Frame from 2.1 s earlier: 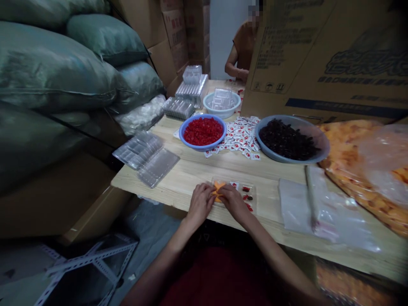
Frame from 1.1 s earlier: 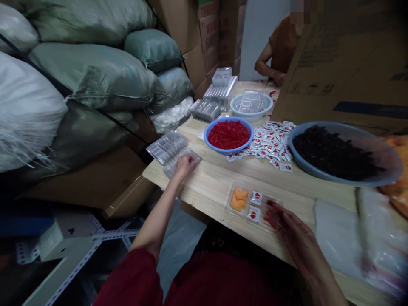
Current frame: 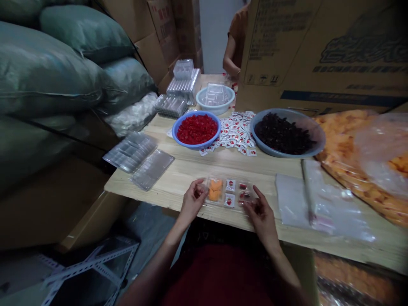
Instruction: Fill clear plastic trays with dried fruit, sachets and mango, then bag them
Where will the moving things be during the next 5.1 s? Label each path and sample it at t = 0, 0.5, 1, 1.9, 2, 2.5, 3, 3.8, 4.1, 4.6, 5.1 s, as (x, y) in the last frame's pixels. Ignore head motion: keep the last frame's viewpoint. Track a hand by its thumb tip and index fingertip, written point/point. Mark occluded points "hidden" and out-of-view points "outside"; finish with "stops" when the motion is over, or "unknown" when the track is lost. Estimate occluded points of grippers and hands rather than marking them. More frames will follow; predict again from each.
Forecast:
clear plastic compartment tray: (229, 193) (231, 185) (237, 202) (225, 186) (225, 186) (229, 184) (232, 186) (263, 188) (259, 189) (262, 191) (265, 200)
orange mango piece: (214, 196) (217, 188) (220, 203) (215, 196) (215, 195) (218, 195) (221, 197) (251, 196) (248, 199) (250, 200) (254, 209)
clear plastic tray lid: (228, 191) (231, 184) (240, 199) (229, 185) (229, 184) (233, 183) (237, 186) (272, 187) (268, 189) (269, 191) (273, 200)
left hand: (209, 191)/(204, 181) (212, 181)/(211, 181) (224, 199)/(225, 191) (218, 193)/(217, 184) (218, 192)/(217, 183) (219, 191)/(218, 182) (223, 193)/(222, 184) (256, 193)/(250, 184) (253, 194)/(247, 186) (255, 195)/(251, 189) (259, 204)/(253, 196)
right hand: (247, 203)/(254, 186) (244, 188)/(250, 176) (261, 200)/(262, 186) (284, 200)/(285, 205) (284, 200)/(289, 201) (292, 208)/(297, 207) (286, 200)/(294, 204) (294, 198)/(298, 201) (293, 200)/(296, 202) (293, 200)/(295, 203) (293, 197)/(292, 197)

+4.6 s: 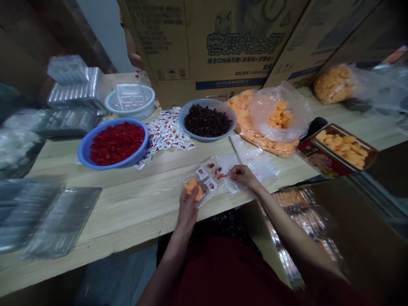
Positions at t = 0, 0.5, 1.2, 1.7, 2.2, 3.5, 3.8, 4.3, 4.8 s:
clear plastic compartment tray: (205, 180) (211, 187) (214, 185) (221, 185) (223, 185) (226, 187) (221, 198) (230, 206) (318, 268)
orange mango piece: (199, 193) (204, 199) (204, 195) (214, 195) (217, 196) (213, 200) hidden hidden hidden
clear plastic tray lid: (205, 179) (211, 186) (214, 184) (221, 184) (223, 184) (226, 186) (221, 197) (230, 205) (318, 267)
clear plastic bag: (231, 173) (229, 171) (233, 176) (235, 179) (237, 178) (223, 189) (215, 192) (233, 214) (346, 289)
left hand: (199, 187)/(197, 182) (205, 193)/(201, 188) (209, 192)/(205, 186) (216, 188)/(212, 185) (219, 189)/(215, 187) (197, 192)/(199, 195) (196, 198)/(199, 205) (214, 218)/(222, 209) (298, 259)/(308, 252)
right hand: (230, 175)/(232, 176) (230, 172)/(229, 173) (232, 164)/(233, 168) (226, 173)/(226, 175) (234, 188)/(233, 191) (207, 225)/(206, 199) (221, 215)/(212, 199) (236, 236)/(226, 220) (338, 293)/(320, 261)

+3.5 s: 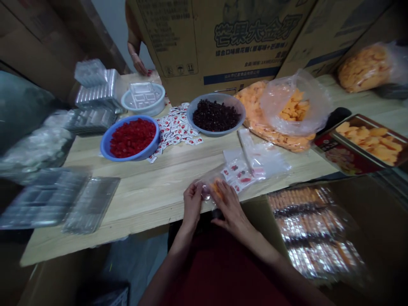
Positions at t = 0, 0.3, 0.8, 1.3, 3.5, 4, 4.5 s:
clear plastic compartment tray: (232, 180) (225, 189) (234, 197) (324, 263) hidden hidden hidden
clear plastic tray lid: (232, 179) (225, 188) (234, 197) (325, 262) hidden hidden hidden
clear plastic bag: (228, 181) (217, 184) (231, 204) (320, 266) hidden hidden hidden
clear plastic compartment tray: hidden hidden hidden hidden (47, 197) (42, 202) outside
left hand: (204, 184)/(206, 187) (201, 188)/(204, 195) (218, 208)/(226, 200) (303, 253)/(315, 247) (53, 200)/(45, 206) (52, 202)/(50, 204) (7, 210)/(16, 213)
right hand: (213, 216)/(211, 191) (225, 205)/(215, 189) (239, 226)/(228, 209) (345, 288)/(325, 255) unknown

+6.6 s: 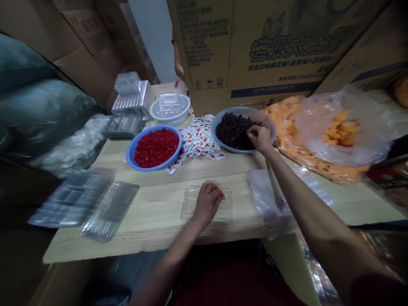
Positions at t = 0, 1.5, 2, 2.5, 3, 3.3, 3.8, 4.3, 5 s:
dark dried fruit piece: (248, 132) (216, 193) stops
red dried fruit piece: hidden (167, 153) (217, 201) stops
dark dried fruit piece: hidden (240, 139) (222, 202) stops
red dried fruit piece: hidden hidden hidden hidden hidden (169, 151) (174, 164) (222, 213) (224, 211)
left hand: (224, 196)/(224, 198) (167, 153)/(168, 153) (218, 201)/(221, 201) (208, 194)/(213, 190) (170, 154)/(170, 151) (168, 154)/(167, 153) (172, 165)/(172, 165) (220, 215)/(226, 214) (209, 159)/(214, 157)
right hand: (249, 133)/(247, 133) (241, 142)/(239, 141) (225, 204)/(220, 205) (249, 141)/(244, 140) (214, 177)/(209, 177) (226, 184)/(222, 183) (233, 195)/(229, 194) (228, 218)/(220, 214) (226, 165)/(220, 161)

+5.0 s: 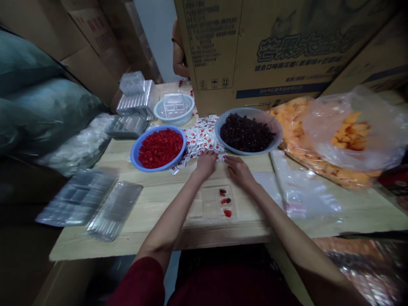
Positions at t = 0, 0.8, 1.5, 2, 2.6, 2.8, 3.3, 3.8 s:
white and red sachet: hidden (231, 187) (211, 212) (214, 214) (213, 213) (214, 208) (212, 209) (219, 220)
left hand: (214, 160)/(218, 158) (209, 196)/(209, 193) (208, 215)/(208, 212) (213, 214)/(210, 212) (212, 218)/(209, 219) (212, 216)/(211, 213) (209, 213)/(213, 210) (215, 221)/(214, 216)
right hand: (230, 166)/(224, 162) (232, 188)/(229, 189) (217, 225)/(211, 221) (221, 223)/(216, 224) (221, 223)/(217, 226) (220, 224)/(216, 227) (220, 223)/(216, 226) (218, 223)/(216, 222)

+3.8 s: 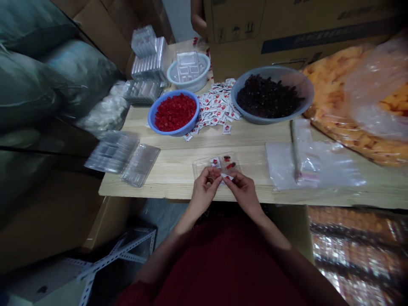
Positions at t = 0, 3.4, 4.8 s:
white and red sachet: (226, 177) (217, 174) (217, 174)
orange mango piece: hidden outside (202, 169)
left hand: (222, 177)/(222, 174) (222, 162)/(222, 157) (198, 170)/(201, 166)
right hand: (225, 179)/(223, 179) outside (206, 179)/(196, 174)

